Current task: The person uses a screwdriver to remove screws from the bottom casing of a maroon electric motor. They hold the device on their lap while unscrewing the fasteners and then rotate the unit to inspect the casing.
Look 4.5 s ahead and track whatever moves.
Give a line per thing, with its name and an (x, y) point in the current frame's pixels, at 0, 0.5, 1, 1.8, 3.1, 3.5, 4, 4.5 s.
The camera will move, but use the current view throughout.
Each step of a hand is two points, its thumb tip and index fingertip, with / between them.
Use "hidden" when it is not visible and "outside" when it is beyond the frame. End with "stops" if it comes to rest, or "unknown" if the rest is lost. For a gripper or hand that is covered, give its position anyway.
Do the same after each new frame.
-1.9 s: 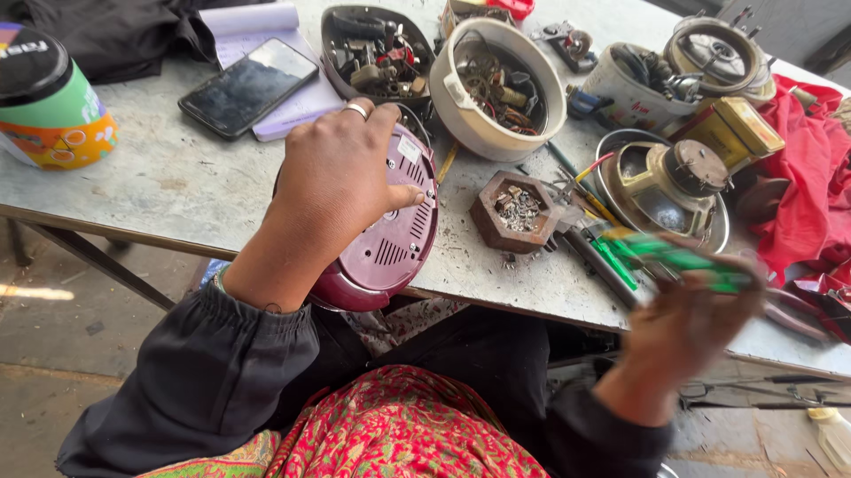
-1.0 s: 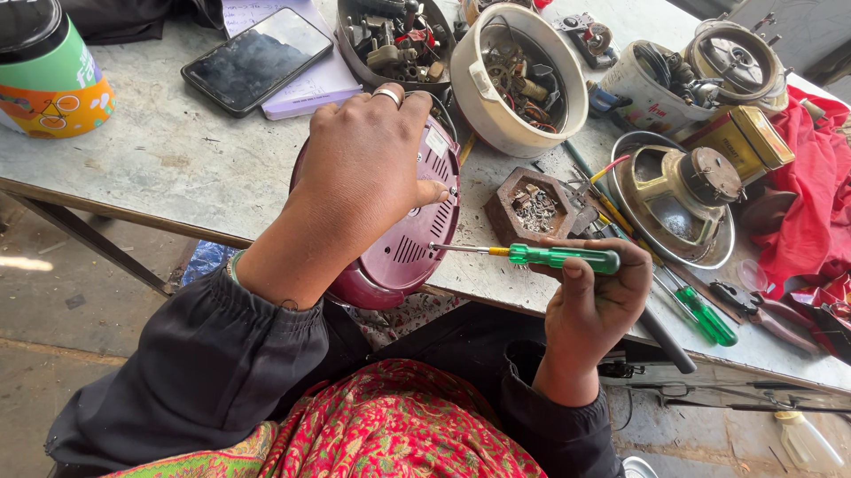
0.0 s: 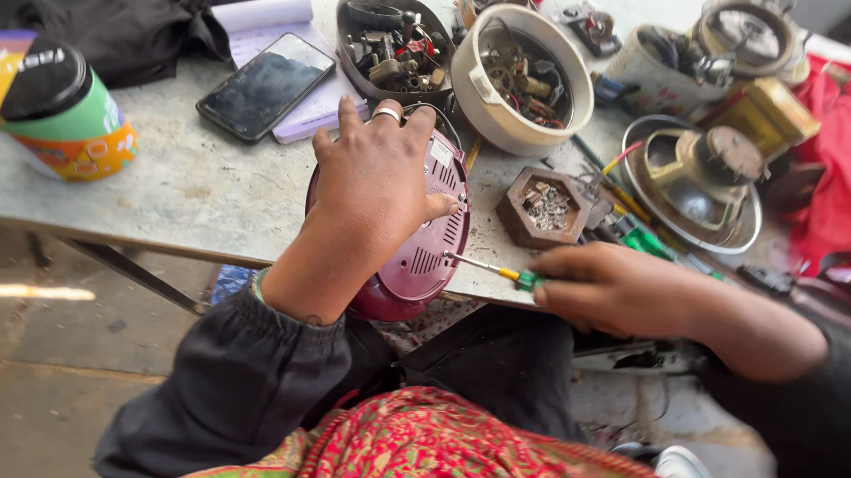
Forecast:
maroon motor casing: (419, 239) (426, 233) (431, 233) (428, 234) (411, 232) (405, 234) (407, 243) (394, 244)
green-handled screwdriver with yellow collar: (524, 279) (517, 280) (483, 269) (499, 274) (466, 283) (518, 299) (497, 305) (477, 291)
left hand: (452, 207)/(425, 113) (463, 207)/(448, 121) (459, 205)/(445, 121) (459, 207)/(450, 121) (406, 195)/(420, 133) (401, 193)/(411, 129) (408, 202)/(421, 137) (400, 200)/(412, 135)
right hand: (543, 298)/(529, 285) (512, 304)/(507, 279) (540, 314)/(510, 262) (517, 296)/(477, 237) (518, 332)/(480, 298) (512, 322)/(505, 279) (497, 329)/(480, 293) (516, 322)/(500, 270)

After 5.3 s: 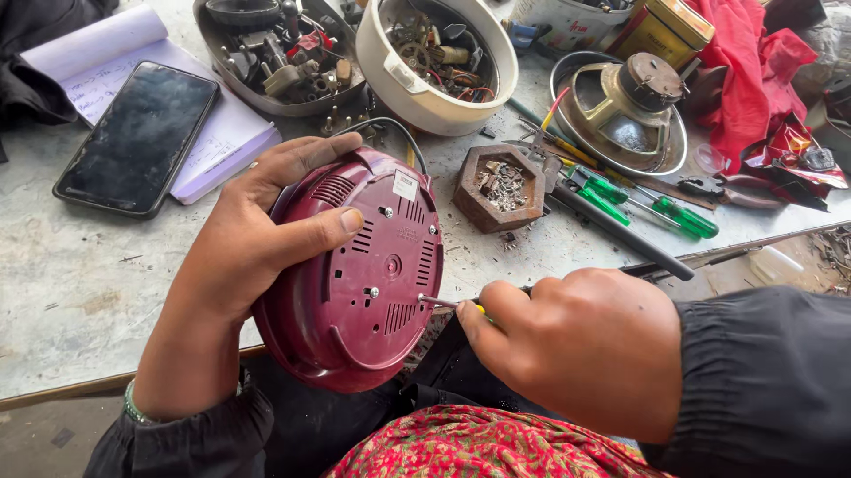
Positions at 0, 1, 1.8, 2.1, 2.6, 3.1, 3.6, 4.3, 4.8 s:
maroon motor casing: (356, 272) (365, 272) (363, 275) (360, 280) (356, 311) (392, 341) outside outside outside
green-handled screwdriver with yellow collar: (479, 308) (511, 305) (460, 298) (452, 296) (526, 304) (492, 378) (498, 440) outside outside
left hand: (352, 224)/(354, 150) (360, 234)/(358, 148) (358, 232)/(347, 145) (352, 234)/(339, 148) (299, 304)/(242, 223) outside/(113, 429) (250, 436)/(373, 409) (199, 475)/outside (218, 471)/outside
right hand: (517, 356)/(479, 309) (500, 330)/(462, 299) (503, 335)/(479, 299) (520, 319)/(458, 270) (510, 327)/(491, 305) (490, 354)/(451, 299) outside/(457, 406) outside outside

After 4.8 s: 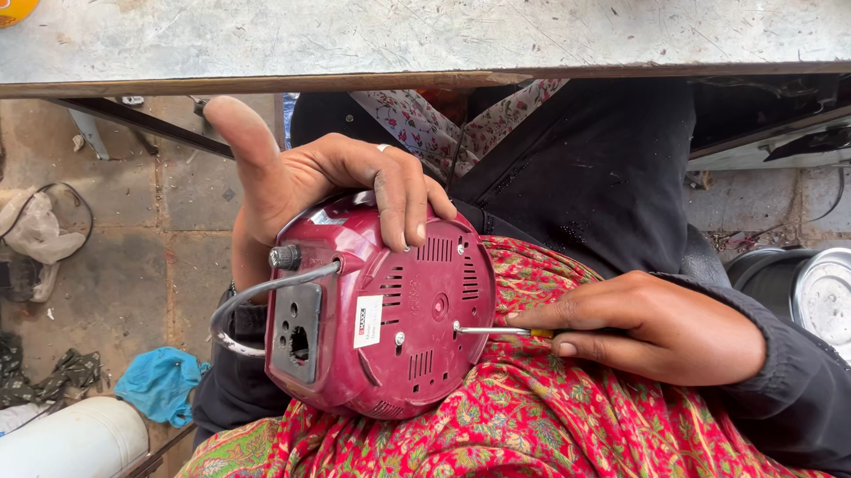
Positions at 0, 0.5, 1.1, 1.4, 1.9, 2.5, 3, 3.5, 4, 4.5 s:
maroon motor casing: (382, 309) (384, 311) (395, 319) (403, 318) (394, 325) (386, 328) (382, 329) (376, 333) (368, 337) (369, 337)
green-handled screwdriver with yellow collar: (545, 333) (549, 332) (570, 328) (546, 334) (552, 335) (574, 322) (586, 328) (568, 338) (588, 344) (584, 336)
left hand: (180, 122)/(385, 244) (205, 122)/(394, 248) (281, 114)/(427, 240) (302, 94)/(425, 228) (302, 112)/(414, 235) (292, 122)/(403, 247) (284, 129)/(402, 244) (288, 142)/(402, 250) stops
right hand: (564, 353)/(520, 322) (567, 350)/(522, 321) (579, 345)/(547, 324) (591, 374)/(556, 328) (631, 378)/(560, 282) (630, 332)/(645, 296) (629, 384)/(638, 318) (644, 393)/(596, 316) (630, 386)/(619, 328) (625, 370)/(615, 326)

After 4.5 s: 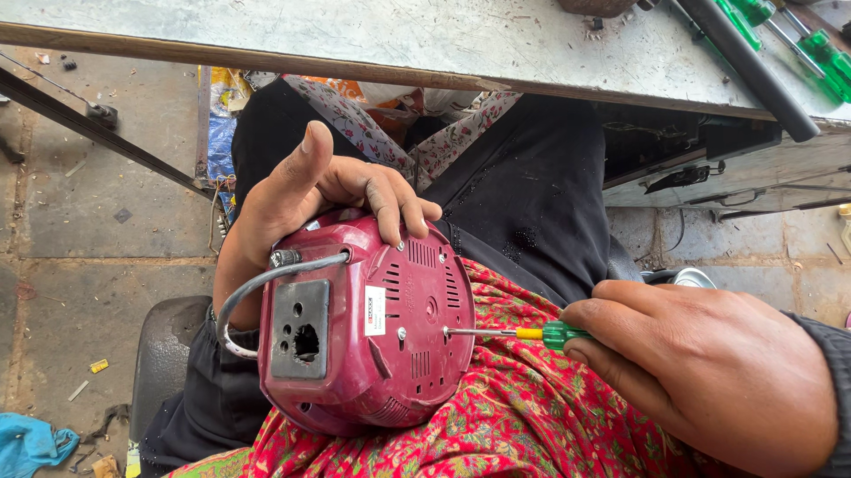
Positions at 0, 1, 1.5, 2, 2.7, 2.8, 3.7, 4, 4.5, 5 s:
green-handled screwdriver with yellow collar: (548, 335) (536, 336) (538, 338) (529, 335) (535, 300) (542, 331) (483, 352) (486, 346) (489, 343) (496, 323)
left hand: (308, 117)/(393, 243) (313, 125)/(390, 246) (315, 122)/(392, 245) (314, 124)/(391, 245) (306, 124)/(382, 242) (306, 114)/(383, 241) (303, 118)/(381, 241) (299, 121)/(383, 236) (303, 122)/(376, 247) (317, 113)/(384, 227)
right hand: (585, 363)/(573, 326) (606, 398)/(545, 318) (575, 390)/(568, 325) (584, 380)/(538, 313) (568, 314)/(544, 281) (529, 341)/(506, 307) (458, 354)/(444, 321) (448, 346)/(445, 321) (470, 352)/(454, 317) (536, 347)/(483, 304)

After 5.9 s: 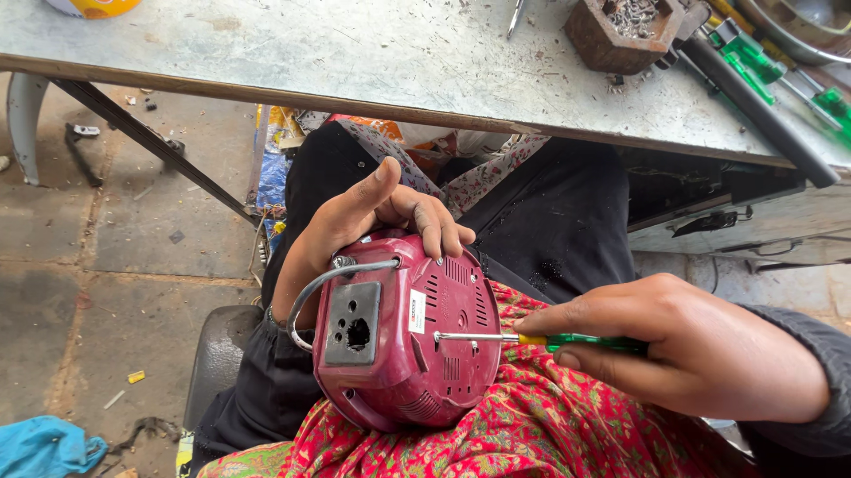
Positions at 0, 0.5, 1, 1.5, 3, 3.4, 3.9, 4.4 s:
maroon motor casing: (406, 331) (401, 337) (384, 334) stops
green-handled screwdriver with yellow collar: (545, 341) (556, 346) (542, 353) (535, 344) (528, 356) (551, 348) (555, 348) (550, 338)
right hand: (574, 367)/(528, 332) (573, 374)/(540, 348) (592, 408)/(506, 341) (558, 382)/(542, 336) (579, 392)/(572, 363) (575, 384)/(571, 327) (585, 386)/(575, 334) (582, 373)/(581, 330)

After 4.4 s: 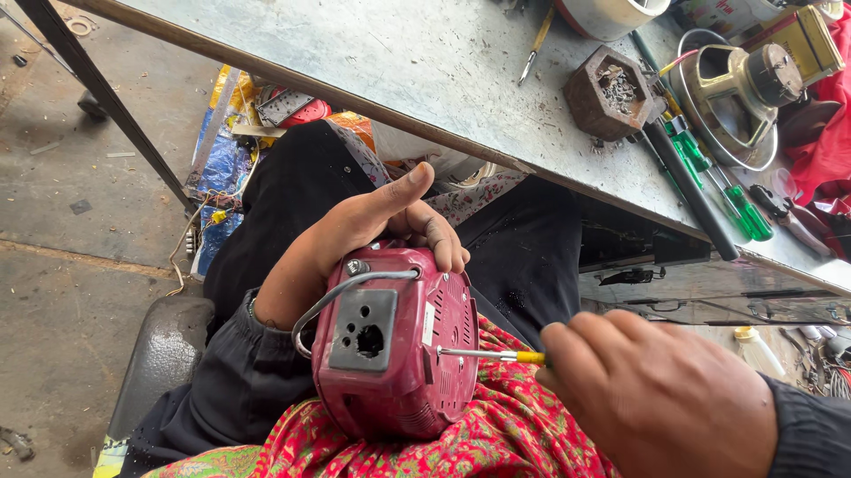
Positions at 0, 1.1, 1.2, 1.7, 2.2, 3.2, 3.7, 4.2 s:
maroon motor casing: (395, 343) (394, 340) (394, 339) (394, 341) (394, 344) (397, 341) (403, 346) (414, 347)
left hand: (422, 165)/(445, 266) (423, 170)/(441, 262) (431, 165)/(448, 262) (430, 170)/(444, 263) (430, 174)/(444, 270) (435, 174)/(450, 267) (422, 251)/(463, 292) (424, 256)/(467, 292)
right hand: (561, 391)/(563, 352) (583, 401)/(557, 330) (571, 380)/(565, 382) (596, 402)/(561, 344) (587, 408)/(556, 340) (559, 336)/(552, 354) (575, 412)/(555, 335) (554, 391)/(561, 357)

